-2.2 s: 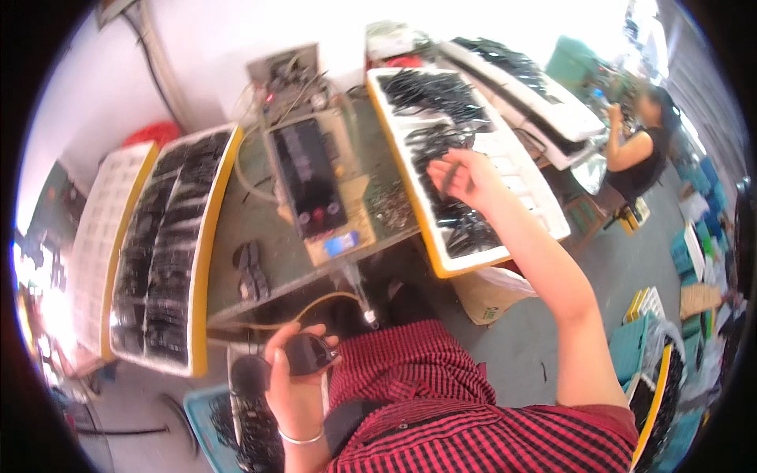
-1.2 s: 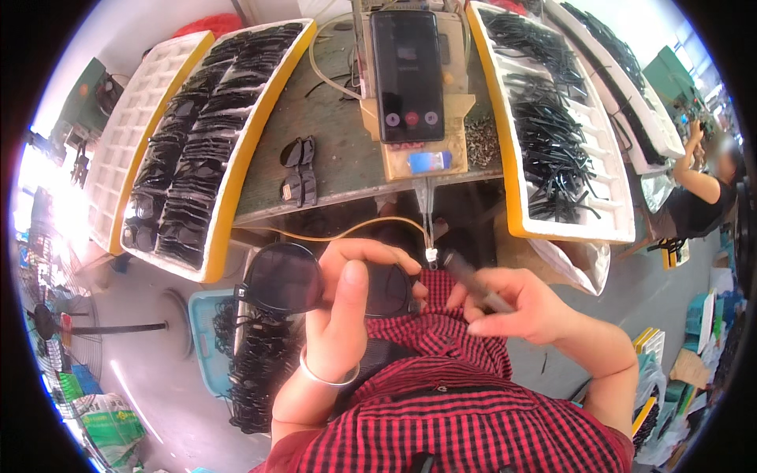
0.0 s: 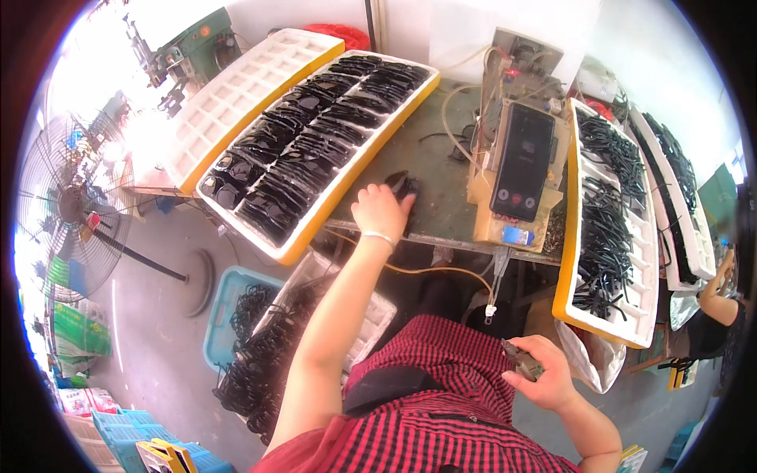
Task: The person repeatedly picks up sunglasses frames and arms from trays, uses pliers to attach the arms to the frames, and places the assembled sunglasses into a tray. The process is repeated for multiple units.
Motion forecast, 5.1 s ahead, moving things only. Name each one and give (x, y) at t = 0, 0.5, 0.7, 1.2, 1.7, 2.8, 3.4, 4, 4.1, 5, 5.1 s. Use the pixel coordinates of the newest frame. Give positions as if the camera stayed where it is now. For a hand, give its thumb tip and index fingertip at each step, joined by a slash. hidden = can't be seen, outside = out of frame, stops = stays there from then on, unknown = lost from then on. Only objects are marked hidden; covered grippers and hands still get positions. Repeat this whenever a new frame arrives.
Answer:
metal pliers with dark handles: (520, 359) (495, 359) (532, 358) (666, 337) (661, 369) (643, 372) (633, 356) (620, 389) (615, 385) (527, 357) (515, 351)
dark sunglasses front: (393, 184) (410, 172) (393, 141) hidden hidden hidden hidden hidden hidden hidden hidden
small stack of sunglasses fronts: (408, 192) (410, 175) (390, 131) hidden hidden hidden hidden hidden hidden hidden hidden
dark sunglasses front with tag: hidden hidden hidden hidden hidden hidden hidden hidden (328, 331) (452, 364) (444, 351)
left hand: (411, 201)/(383, 193) (401, 187)/(397, 177) (368, 151)/(373, 145) (317, 77)/(323, 70) (328, 78)/(334, 76) (310, 71)/(316, 70) (281, 329)/(278, 325) (322, 304)/(325, 305) (328, 322)/(333, 324) (468, 383)/(482, 352) (466, 366)/(470, 340)
right hand: (506, 376)/(513, 345) (480, 383)/(482, 355) (513, 376)/(523, 343) (650, 342)/(662, 327) (651, 370)/(663, 360) (633, 371)/(645, 361) (637, 341)/(646, 330) (618, 384)/(627, 375) (611, 383)/(621, 370) (508, 356)/(507, 356) (497, 349)/(497, 350)

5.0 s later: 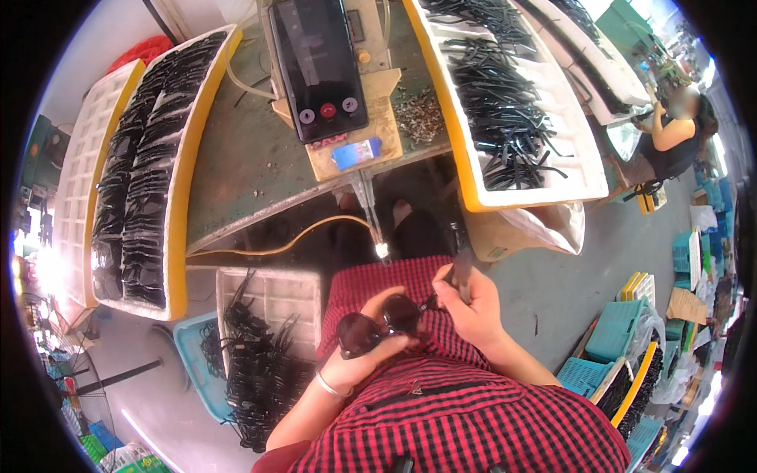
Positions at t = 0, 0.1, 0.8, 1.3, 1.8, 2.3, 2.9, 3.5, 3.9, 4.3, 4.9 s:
metal pliers with dark handles: (461, 274) (444, 273) (448, 227) (450, 232) (454, 239) (453, 239) (452, 238) (444, 266) (514, 194) (513, 86) (418, 290)
dark sunglasses front with tag: (378, 325) (363, 314) (342, 266) (338, 267) (339, 272) (337, 272) (337, 270) (328, 314) (289, 324) (315, 312) (224, 337)
black temple arm: (450, 270) (436, 268) (430, 234) (433, 233) (437, 237) (438, 238) (439, 237) (426, 271) (521, 175) (517, 63) hidden
left hand: (408, 338)/(406, 294) (395, 320)/(387, 285) (356, 249)/(376, 243) (351, 249)/(370, 239) (350, 254)/(367, 238) (350, 254)/(370, 238) (349, 253)/(369, 238) (337, 298)/(364, 281) (295, 305)/(305, 252) (321, 288)/(341, 250) (250, 301)/(302, 256)
right hand: (439, 284)/(438, 284) (421, 282)/(422, 283) (423, 239)/(417, 237) (419, 241)/(415, 236) (423, 245)/(419, 239) (423, 246)/(419, 239) (426, 245)/(420, 239) (422, 275)/(416, 271) (509, 180)/(495, 181) (521, 68)/(508, 76) (447, 292)/(414, 252)

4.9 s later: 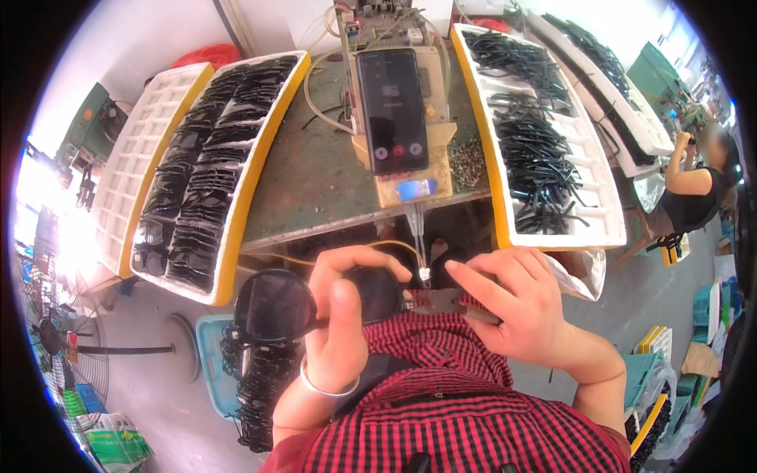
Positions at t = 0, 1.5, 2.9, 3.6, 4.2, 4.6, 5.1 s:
metal pliers with dark handles: (455, 303) (522, 281) (544, 282) (551, 301) (489, 312) (488, 291) (479, 278)
dark sunglasses front with tag: (319, 302) (313, 175) (319, 190) stops
dark sunglasses front: hidden hidden hidden (291, 355) (406, 368) (417, 336) (386, 289)
black temple arm: hidden hidden hidden (308, 337) (452, 318) (480, 289) (467, 275)
left hand: (341, 281)/(377, 259) (328, 182)/(314, 191) (282, 319)/(277, 325) (285, 340)/(296, 338) (424, 353)/(436, 352) (393, 323)/(412, 306) (395, 279)/(408, 271)
right hand: (476, 309)/(457, 270) (508, 295)/(516, 264) (550, 278)/(544, 265) (535, 306)/(537, 279) (461, 329)/(458, 316) (466, 294)/(467, 296) (458, 280)/(456, 278)

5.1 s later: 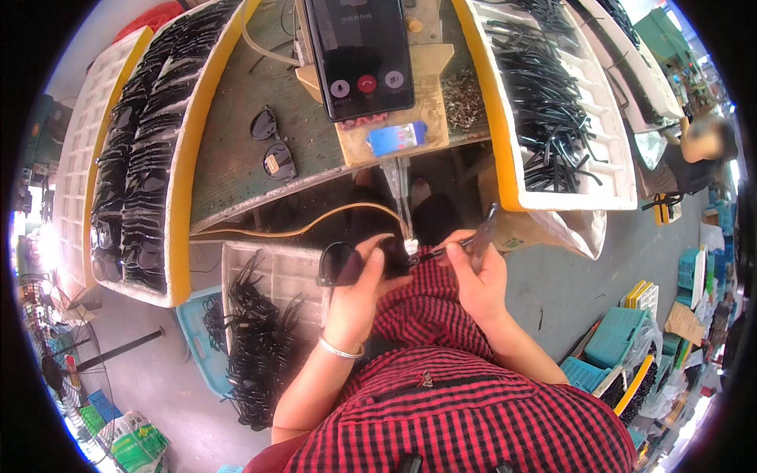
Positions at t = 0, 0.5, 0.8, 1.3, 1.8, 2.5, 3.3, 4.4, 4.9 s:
metal pliers with dark handles: (479, 245) (494, 257) (493, 256) (495, 257) (495, 255) (482, 252) (533, 87) (520, 251) (518, 103)
dark sunglasses front: (364, 261) (361, 262) (364, 265) (362, 266) (360, 265) (360, 272) (296, 312) (257, 308) (232, 174)
black temple arm: (464, 241) (475, 249) (478, 247) (478, 250) (478, 248) (462, 257) hidden hidden hidden
left hand: (374, 249)/(390, 236) (372, 250)/(388, 233) (374, 253)/(388, 234) (373, 253)/(387, 234) (373, 252)/(387, 235) (367, 262)/(393, 255) (314, 295)/(338, 264) (286, 268)/(308, 254) (252, 191)/(219, 169)
right hand: (453, 247)/(450, 244) (461, 251)/(453, 246) (465, 252)/(458, 245) (465, 253)/(459, 246) (467, 252)/(460, 245) (461, 257)/(455, 253) (545, 83)/(524, 80) (512, 276)/(506, 229) (523, 127)/(522, 93)

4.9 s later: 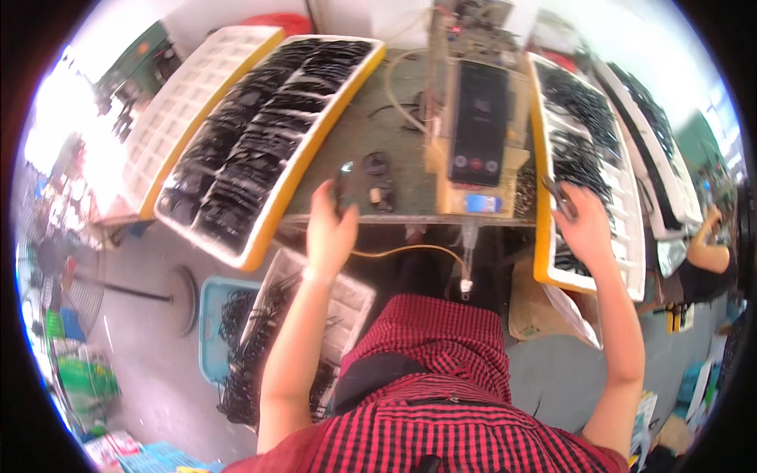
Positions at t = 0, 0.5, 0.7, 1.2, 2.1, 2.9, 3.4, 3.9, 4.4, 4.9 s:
metal pliers with dark handles: (559, 199) (537, 322) (519, 321) (515, 349) (500, 348) (507, 367) (505, 347) (503, 297) (508, 295) (509, 295)
dark sunglasses front: (343, 189) (360, 162) (368, 161) (380, 181) stops
dark sunglasses front: hidden hidden hidden hidden hidden (277, 330) (436, 345) (422, 302) (424, 297) (423, 294)
black temple arm: hidden hidden hidden hidden hidden hidden (495, 349) (494, 306) (502, 302) (504, 302)
left hand: (352, 209)/(332, 181) (372, 171)/(350, 169) (386, 168)/(358, 168) (254, 291)/(250, 284) (299, 308)/(291, 311) (287, 336)/(288, 340) (400, 337)/(402, 336) (435, 300)/(446, 296) (439, 295)/(447, 286) (440, 291)/(449, 284)
right hand: (559, 217)/(563, 192) (519, 333)/(533, 306) (503, 333)/(516, 306) (510, 356)/(498, 337) (501, 351)/(492, 344) (496, 375)/(491, 355) (478, 352)/(485, 335) (483, 303)/(477, 303) (492, 296)/(482, 295) (495, 296)/(483, 294)

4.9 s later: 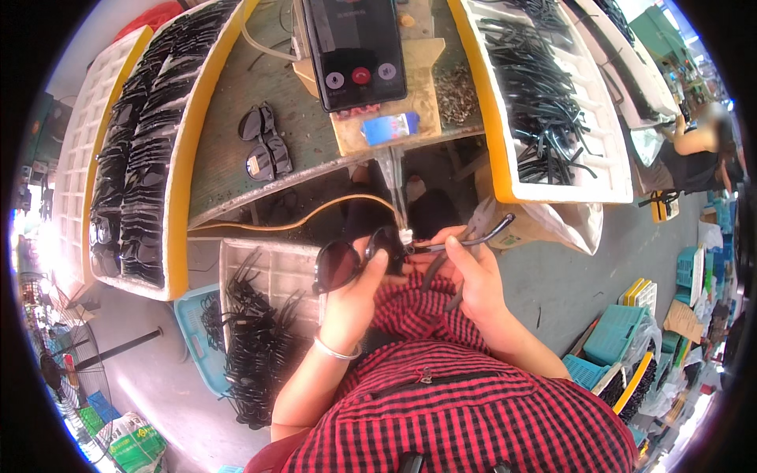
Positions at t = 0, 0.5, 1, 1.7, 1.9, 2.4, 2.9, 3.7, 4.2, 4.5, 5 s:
metal pliers with dark handles: (471, 233) (472, 233) (473, 232) (472, 231) (472, 232) (473, 232) (471, 259) (563, 52) (461, 288) (454, 288) (456, 302)
dark sunglasses front: (361, 259) (361, 260) (360, 260) (359, 260) (359, 260) (358, 258) (345, 298) (246, 290) (279, 294) (295, 297) (304, 292)
black temple arm: (466, 242) (468, 242) (468, 241) (467, 240) (468, 241) (468, 242) (465, 278) (551, 40) hidden hidden hidden
right hand: (452, 239)/(437, 238) (456, 238)/(439, 236) (456, 237)/(441, 237) (458, 236)/(441, 237) (458, 236)/(441, 237) (458, 237)/(441, 237) (454, 275)/(438, 275) (566, 41)/(550, 49) (482, 285)/(467, 237) (477, 298)/(458, 260) (460, 332)/(442, 290)

